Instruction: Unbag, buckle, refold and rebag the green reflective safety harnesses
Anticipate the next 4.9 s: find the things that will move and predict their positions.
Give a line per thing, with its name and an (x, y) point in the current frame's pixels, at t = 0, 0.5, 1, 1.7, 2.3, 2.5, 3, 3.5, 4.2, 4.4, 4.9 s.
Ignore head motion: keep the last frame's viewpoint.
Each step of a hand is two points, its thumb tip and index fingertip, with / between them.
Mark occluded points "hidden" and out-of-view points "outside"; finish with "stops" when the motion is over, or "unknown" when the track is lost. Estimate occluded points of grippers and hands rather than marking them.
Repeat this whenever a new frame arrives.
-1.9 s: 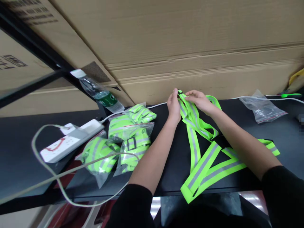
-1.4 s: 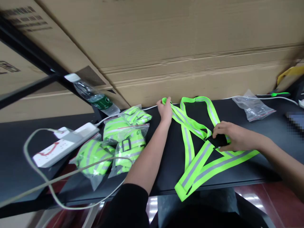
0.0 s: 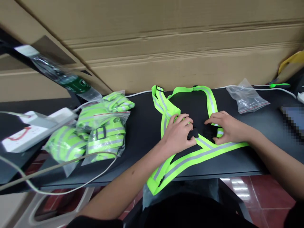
green reflective safety harness: (195, 134) (193, 136) (191, 137) (185, 137) (186, 136) (186, 133) (188, 132) (191, 132) (192, 131) (194, 129) (190, 129)
left hand: (192, 137)/(194, 134) (167, 140)/(165, 135) (155, 139)/(152, 135) (166, 160)/(170, 154) (169, 177)/(177, 171) (169, 175)/(176, 168) (170, 169)/(174, 162) (179, 157)/(179, 151) (191, 138)/(191, 134) (193, 139)/(194, 135) (193, 141)/(194, 137)
right hand: (215, 137)/(206, 127) (226, 127)/(221, 121) (208, 132)/(205, 123) (158, 114)/(175, 115) (159, 92)/(159, 90) (153, 81)/(157, 83) (163, 91)/(163, 89) (203, 126)/(201, 116) (213, 138)/(209, 131) (211, 136)/(210, 130) (205, 141)/(201, 136)

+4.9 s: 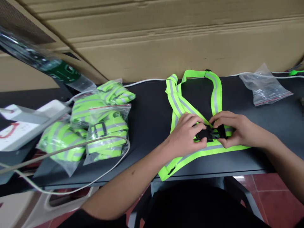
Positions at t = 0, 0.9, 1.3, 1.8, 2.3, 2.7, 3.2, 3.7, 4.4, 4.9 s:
green reflective safety harness: (202, 124) (204, 126) (204, 127) (207, 128) (201, 132) (201, 130) (202, 134) (201, 135) (201, 132) (200, 132)
left hand: (206, 137)/(207, 132) (212, 146)/(210, 127) (215, 140)/(214, 125) (197, 166)/(191, 133) (177, 109)/(172, 98) (177, 86)/(175, 80) (180, 89)/(180, 89) (184, 80)/(181, 70) (172, 61)/(172, 64) (168, 59)/(166, 53)
right hand: (220, 137)/(215, 132) (214, 136)/(213, 121) (211, 128)/(211, 108) (219, 115)/(212, 102) (214, 91)/(211, 81) (209, 78)/(206, 76) (185, 83)/(188, 79) (180, 70)/(175, 75) (182, 75)/(178, 83) (180, 86)/(177, 88)

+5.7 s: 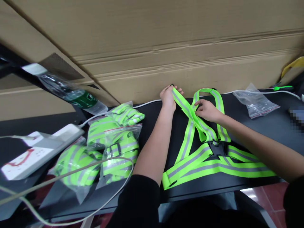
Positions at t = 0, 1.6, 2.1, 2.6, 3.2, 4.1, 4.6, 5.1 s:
left hand: (173, 86)/(173, 85) (171, 88)/(167, 84) (177, 91)/(173, 91) (176, 91)/(174, 90) (179, 86)/(181, 88) (171, 82)/(171, 80) (180, 92)/(180, 93) (180, 92)/(180, 92)
right hand: (196, 114)/(194, 107) (201, 128)/(194, 124) (195, 119)/(192, 109) (187, 119)/(184, 109) (187, 110)/(190, 109) (186, 113)/(187, 115) (193, 103)/(194, 109) (202, 86)/(210, 91)

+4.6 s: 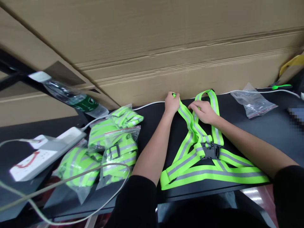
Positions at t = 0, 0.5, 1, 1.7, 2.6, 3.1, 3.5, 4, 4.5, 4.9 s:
green reflective safety harness: (205, 144) (207, 146) (207, 146) (209, 150) (198, 149) (200, 145) (200, 142) (202, 143) (207, 148) (204, 151)
left hand: (178, 94)/(178, 95) (178, 94)/(179, 93) (181, 99)/(180, 97) (191, 113)/(192, 96) (179, 110)/(179, 111) (186, 107)/(185, 108) (192, 107)/(189, 103) (189, 183)/(182, 161) (178, 185)/(177, 168) (168, 177)/(168, 171)
right hand: (190, 105)/(191, 111) (199, 87)/(208, 92) (199, 92)/(203, 92) (207, 99)/(205, 95) (186, 108)/(185, 108) (195, 113)/(192, 110) (221, 152)/(218, 142) (230, 161)/(226, 152) (254, 157)/(241, 149) (250, 187)/(242, 159)

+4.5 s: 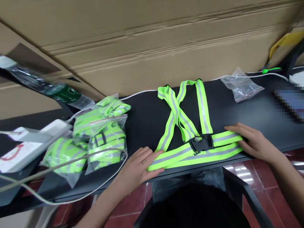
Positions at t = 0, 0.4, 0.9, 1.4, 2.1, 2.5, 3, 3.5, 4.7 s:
green reflective safety harness: (192, 133) (190, 136) (191, 132) (189, 132) (187, 131) (187, 132) (187, 133) (184, 131) (180, 132)
left hand: (164, 168)/(164, 153) (154, 162)/(156, 156) (155, 160)/(150, 153) (152, 157)/(150, 150) (147, 153)/(149, 141) (195, 155)/(197, 141) (207, 147)/(212, 131) (189, 148)/(188, 137) (159, 142)/(166, 137)
right hand: (237, 138)/(225, 131) (231, 165)/(226, 141) (234, 148)/(241, 144) (228, 137)/(231, 131) (215, 158)/(214, 146) (228, 152)/(232, 140) (228, 152)/(235, 144) (205, 145)/(202, 132) (216, 148)/(216, 136)

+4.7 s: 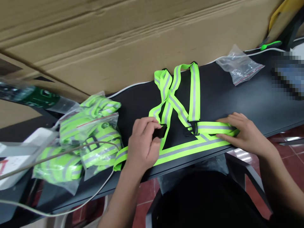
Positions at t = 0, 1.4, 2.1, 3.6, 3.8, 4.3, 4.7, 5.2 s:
left hand: (157, 137)/(164, 131) (203, 107)/(203, 110) (204, 108)/(197, 104) (210, 116)/(206, 109) (200, 123)/(196, 114) (173, 139)/(173, 131) (166, 138)/(164, 127) (159, 139)/(168, 126)
right hand: (217, 135)/(216, 124) (234, 136)/(234, 127) (228, 135)/(225, 129) (212, 128)/(209, 112) (205, 131)/(199, 117) (208, 137)/(210, 141) (205, 137)/(198, 132) (211, 133)/(193, 128)

